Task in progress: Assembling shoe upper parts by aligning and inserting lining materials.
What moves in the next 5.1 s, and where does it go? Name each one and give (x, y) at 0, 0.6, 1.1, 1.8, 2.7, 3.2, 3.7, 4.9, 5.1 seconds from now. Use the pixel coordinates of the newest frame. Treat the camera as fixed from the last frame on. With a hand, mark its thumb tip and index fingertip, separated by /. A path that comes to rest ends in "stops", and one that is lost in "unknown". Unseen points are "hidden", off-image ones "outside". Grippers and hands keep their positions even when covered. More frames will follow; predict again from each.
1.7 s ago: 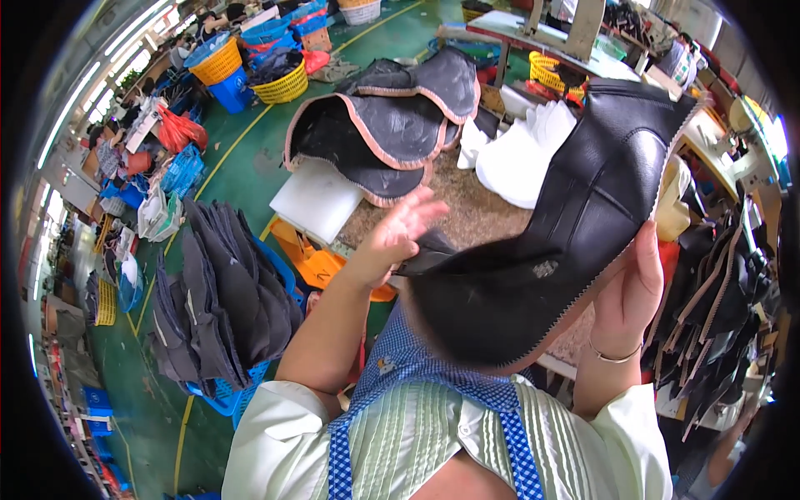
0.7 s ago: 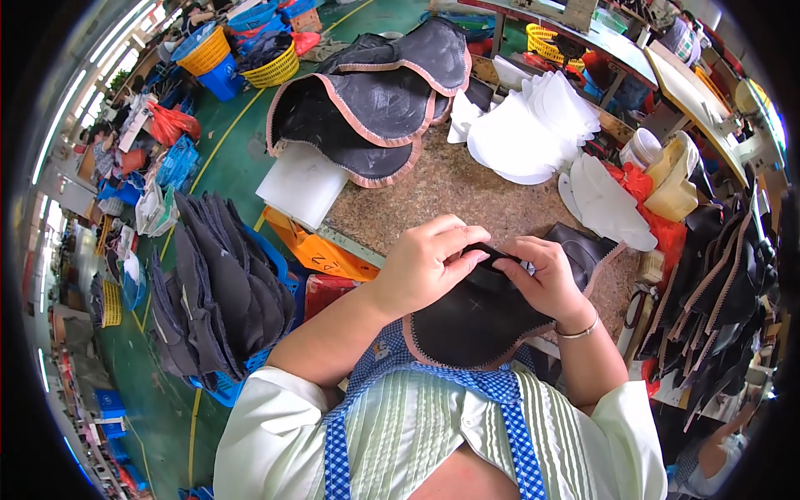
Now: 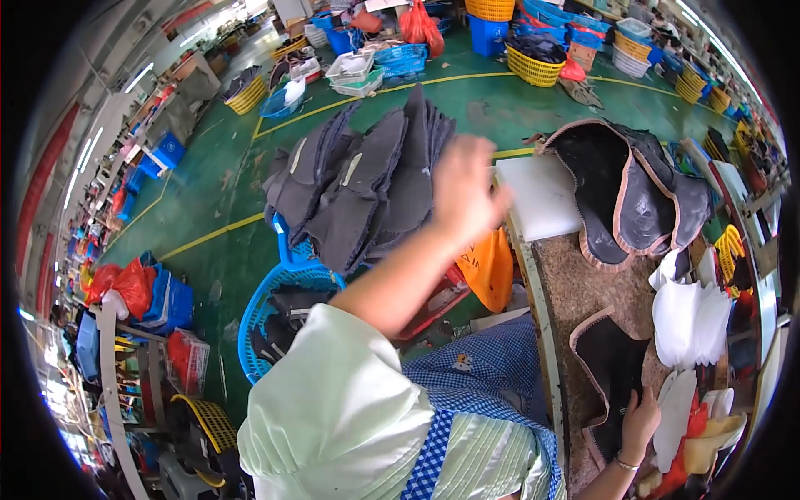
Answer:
black leather shoe upper with pink trim: (612, 381) (605, 376) (600, 370) (602, 391) (548, 441) (557, 434) (581, 459) (589, 427) (590, 423)
dark gray fleece lining: hidden (338, 116) (618, 230) (631, 279) (626, 404) (632, 393) (654, 386) (643, 411) (651, 403)
left hand: (502, 191)/(485, 149) (328, 157)/(320, 150) (619, 280)/(644, 264) (645, 267)/(642, 264) (600, 420)/(598, 425) (610, 414)/(612, 417) (604, 445)/(618, 433) (612, 403)/(635, 390) (619, 392)/(645, 372)
right hand: (637, 392)/(643, 390) (637, 395)/(646, 394) (621, 371)/(643, 361) (623, 453)/(637, 450) (619, 457)/(626, 455) (621, 451)/(632, 464) (619, 468)/(640, 442) (625, 434)/(637, 423) (635, 421)/(647, 416)

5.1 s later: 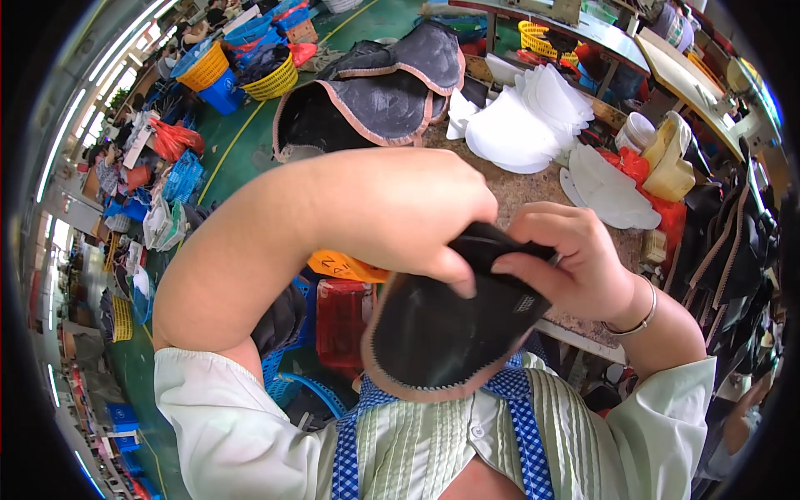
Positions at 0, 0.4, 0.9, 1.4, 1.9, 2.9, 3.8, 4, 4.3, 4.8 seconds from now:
black leather shoe upper with pink trim: (450, 319) (464, 274) (497, 267) (513, 285) (542, 296) (489, 327) (523, 301) (519, 301) (505, 286) (477, 315)
dark gray fleece lining: (500, 237) (504, 198) (547, 134) (554, 145) (564, 164) (527, 213) (560, 196) (556, 187) (548, 165) (526, 227)
left hand: (446, 269)/(454, 225) (444, 233)/(444, 167) (490, 214)/(440, 119) (509, 251)/(474, 216) (516, 259)/(542, 230) (495, 217)/(503, 205) (528, 225)/(503, 214) (522, 218)/(475, 189) (522, 183)/(486, 110) (518, 162)/(492, 147)
right hand: (507, 266)/(515, 249) (524, 247)/(531, 234) (561, 215)/(582, 205) (581, 201)/(603, 181) (592, 212)/(611, 143) (563, 285)/(559, 251) (563, 238)/(571, 228) (561, 237)/(570, 226) (556, 251)/(571, 235) (544, 255)/(532, 249)

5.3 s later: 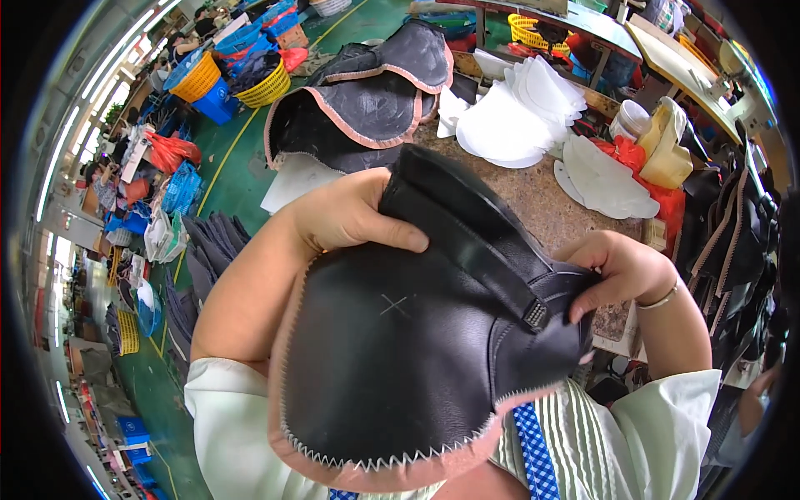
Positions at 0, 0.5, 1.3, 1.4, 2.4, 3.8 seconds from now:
black leather shoe upper with pink trim: (425, 319) (547, 262) (516, 256) (515, 258) (484, 292) (452, 305)
dark gray fleece lining: (508, 254) (503, 270) (495, 296) (489, 294) (468, 292) (583, 244)
left hand: (413, 255)/(441, 216) (451, 286)/(474, 273) (447, 303)/(470, 290) (449, 299)/(462, 286) (443, 298)/(429, 285) (431, 274)/(445, 184)
right hand: (570, 322)/(556, 290) (546, 358)/(541, 313) (529, 295)/(535, 278) (528, 294)/(535, 276) (442, 264)/(450, 206) (571, 294)/(547, 233)

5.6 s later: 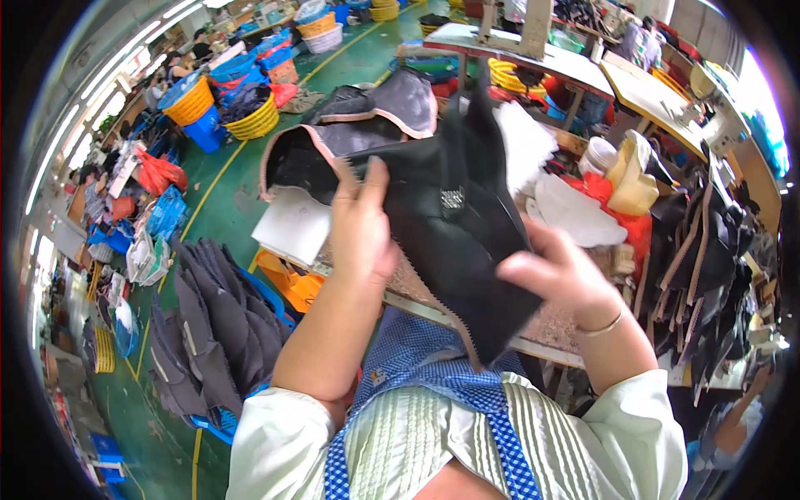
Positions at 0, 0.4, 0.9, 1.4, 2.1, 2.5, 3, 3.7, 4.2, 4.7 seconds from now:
black leather shoe upper with pink trim: (456, 231) (583, 122) hidden hidden hidden hidden hidden hidden hidden hidden
black leather shoe upper with pink trim: hidden hidden hidden (382, 105) (428, 248) (424, 246) (427, 234) (427, 234) (450, 264) (450, 271)
white half-moon stiffener: hidden hidden hidden hidden (465, 191) (461, 191) (485, 267) (473, 289) (512, 293) (512, 293)
stack of off-white stiffeners: (575, 212) (575, 212) (575, 212) (575, 212) (575, 212) (575, 212) (575, 212) (575, 212) (560, 206) (567, 207)
left hand: (377, 157)/(381, 142) (439, 216)/(417, 168) (446, 282)/(445, 275) (397, 123)/(410, 105) (414, 307)/(435, 291) (427, 321)/(442, 286) (438, 295)/(429, 253) (438, 304)/(442, 276) (481, 332)/(487, 311) (437, 319)/(439, 278)
right hand: (526, 242)/(498, 228) (662, 177)/(664, 152) (731, 278)/(729, 275) unknown

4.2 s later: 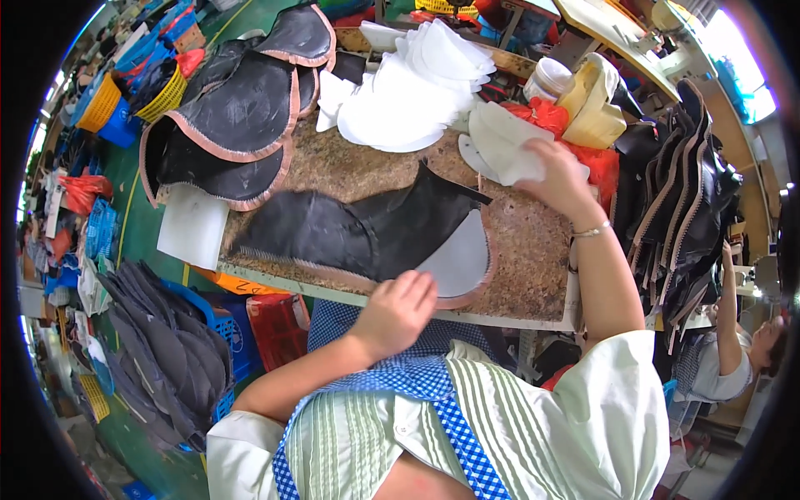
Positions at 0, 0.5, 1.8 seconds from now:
black leather shoe upper with pink trim: (375, 235) (377, 241) (461, 247)
white oval stiffener: hidden (512, 170) (609, 124)
stack of off-white stiffeners: (510, 144) (518, 141) (513, 126)
left hand: (426, 312)/(429, 287) (372, 303)/(364, 255) (509, 166)/(487, 152)
right hand: (528, 176)/(535, 149) (564, 145)/(557, 147) (647, 128)/(634, 122)

